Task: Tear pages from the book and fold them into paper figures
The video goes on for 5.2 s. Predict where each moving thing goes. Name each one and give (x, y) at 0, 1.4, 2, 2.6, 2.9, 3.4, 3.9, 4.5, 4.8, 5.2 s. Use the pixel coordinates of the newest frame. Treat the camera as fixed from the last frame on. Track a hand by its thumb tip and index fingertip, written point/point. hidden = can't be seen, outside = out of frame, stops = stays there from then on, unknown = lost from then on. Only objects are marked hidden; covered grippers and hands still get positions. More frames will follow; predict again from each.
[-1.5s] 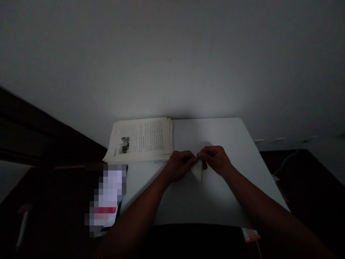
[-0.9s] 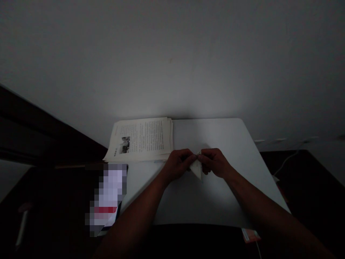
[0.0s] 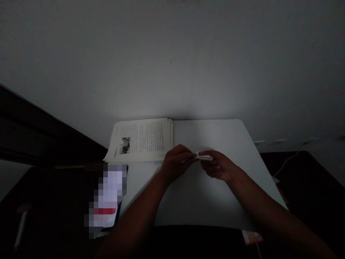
folded printed paper boat: (198, 158) (197, 158) (197, 159) (195, 161) (192, 157) (190, 153) (190, 150) (191, 150) (194, 150) (194, 151)
left hand: (197, 161)/(198, 158) (194, 155)/(193, 158) (194, 155)/(193, 157) (191, 152)/(190, 155) (190, 148)/(188, 158) (185, 145)/(185, 157) (184, 146)/(188, 157) (189, 150)/(190, 155) (187, 151)/(189, 154) (187, 148)/(189, 152)
right hand: (201, 153)/(206, 159) (197, 154)/(196, 155) (197, 156)/(197, 158) (193, 157)/(193, 161) (194, 155)/(195, 160) (193, 155)/(192, 152) (192, 159)/(193, 149) (194, 158)/(192, 149) (197, 154)/(193, 153) (199, 151)/(194, 158)

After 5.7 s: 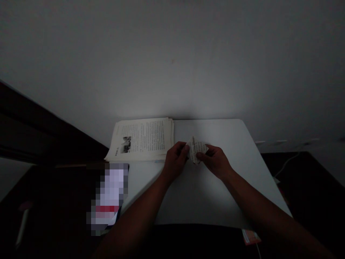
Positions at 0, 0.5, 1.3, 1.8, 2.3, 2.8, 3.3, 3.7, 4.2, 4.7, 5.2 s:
folded printed paper boat: (196, 150) (196, 150) (196, 153) (193, 151) (193, 151) (192, 153) (193, 143) (191, 146) (192, 150) stops
left hand: (189, 146)/(190, 150) (191, 147)/(192, 151) (191, 150)/(191, 149) (188, 158)/(190, 156) (189, 155)/(186, 154) (190, 151)/(186, 154) (188, 149)/(186, 149) (192, 152)/(184, 137) (187, 156)/(187, 154) (189, 152)/(186, 154) (186, 153)/(187, 155)
right hand: (198, 155)/(194, 152) (199, 153)/(194, 149) (202, 146)/(199, 148) (197, 159)/(196, 153) (196, 154)/(195, 154) (195, 152)/(197, 153) (196, 150)/(201, 137) (199, 151)/(194, 148) (198, 156)/(195, 152) (194, 152)/(195, 151) (198, 154)/(194, 152)

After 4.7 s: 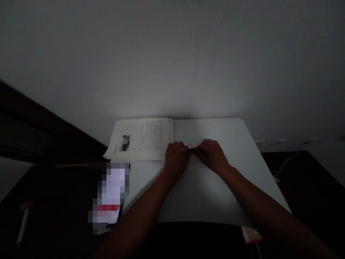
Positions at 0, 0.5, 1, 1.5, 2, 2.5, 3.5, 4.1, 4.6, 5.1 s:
folded printed paper boat: (192, 152) (192, 151) (193, 152) (196, 157) (196, 157) (195, 149) (194, 144) (194, 144) (194, 148) (196, 149)
left hand: (190, 151)/(187, 153) (187, 153)/(187, 154) (190, 156)/(188, 147) (194, 151)/(193, 151) (193, 149)/(192, 150) (184, 143)/(183, 145) (174, 143)/(177, 139) (179, 142)/(177, 139) (181, 147)/(184, 145) (183, 149)/(189, 148)
right hand: (195, 151)/(196, 151) (198, 153)/(195, 151) (198, 155)/(196, 144) (199, 151)/(197, 149) (200, 149)/(199, 152) (208, 141)/(206, 143) (211, 139)/(214, 146) (210, 140)/(214, 146) (206, 145)/(210, 148) (205, 146)/(205, 142)

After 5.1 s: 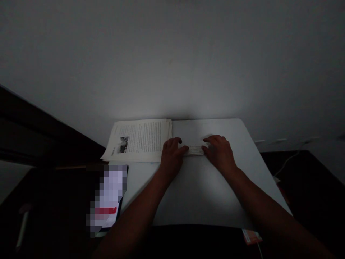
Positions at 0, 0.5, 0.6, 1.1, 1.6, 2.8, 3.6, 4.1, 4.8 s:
folded printed paper boat: (194, 150) (195, 150) (195, 151) (196, 141) (196, 148) (196, 153) (193, 156) (192, 157) (194, 151)
left hand: (181, 150)/(188, 149) (191, 159)/(190, 150) (192, 159)/(190, 150) (191, 150)/(190, 151) (196, 150)/(195, 151) (195, 150)/(193, 157) (190, 146)/(189, 153) (186, 145)/(187, 153) (191, 146)/(188, 158)
right hand: (204, 147)/(203, 142) (205, 155)/(201, 147) (205, 154)/(201, 148) (206, 145)/(204, 139) (199, 150)/(198, 152) (198, 152)/(201, 155) (195, 155)/(199, 158) (194, 158)/(198, 160) (197, 153)/(198, 154)

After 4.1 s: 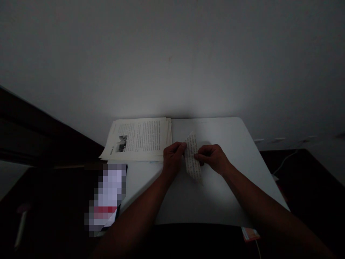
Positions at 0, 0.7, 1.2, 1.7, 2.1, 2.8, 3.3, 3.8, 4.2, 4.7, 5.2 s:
folded printed paper boat: (192, 156) (194, 149) (197, 148) (198, 147) (199, 146) (201, 143) (199, 141) (197, 142) (194, 148) stops
left hand: (185, 144)/(186, 151) (191, 145)/(188, 156) (194, 147)/(190, 159) (195, 149)/(190, 161) (197, 151)/(191, 162) (204, 161)/(198, 166) (202, 160)/(192, 138) (198, 154)/(193, 139) (191, 152)/(193, 141) (193, 152)/(192, 142) (194, 151)/(193, 144)
right hand: (194, 157)/(198, 159) (196, 151)/(197, 153) (199, 149)/(200, 151) (201, 147)/(201, 149) (202, 146)/(202, 148) (205, 143)/(205, 146) (202, 144)/(204, 147) (200, 148)/(200, 150) (199, 148)/(198, 149) (197, 150)/(197, 152) (197, 150)/(197, 153)

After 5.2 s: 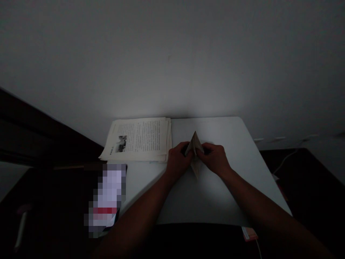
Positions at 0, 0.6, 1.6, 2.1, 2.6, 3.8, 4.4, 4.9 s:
folded printed paper boat: (194, 150) (196, 151) (193, 148) (194, 148) (194, 148) (195, 150) (188, 148) (187, 143)
left hand: (193, 151)/(193, 144) (193, 149)/(190, 143) (181, 142)/(186, 135) (186, 145)/(188, 136) (188, 147)/(190, 137) (191, 148)/(192, 140) (183, 141)/(189, 136) unknown
right hand: (196, 150)/(197, 153) (198, 149)/(199, 153) (202, 146)/(205, 138) (198, 151)/(195, 145) (198, 150)/(195, 149) (195, 152)/(193, 152) (198, 152)/(198, 144) (189, 172)/(189, 164)

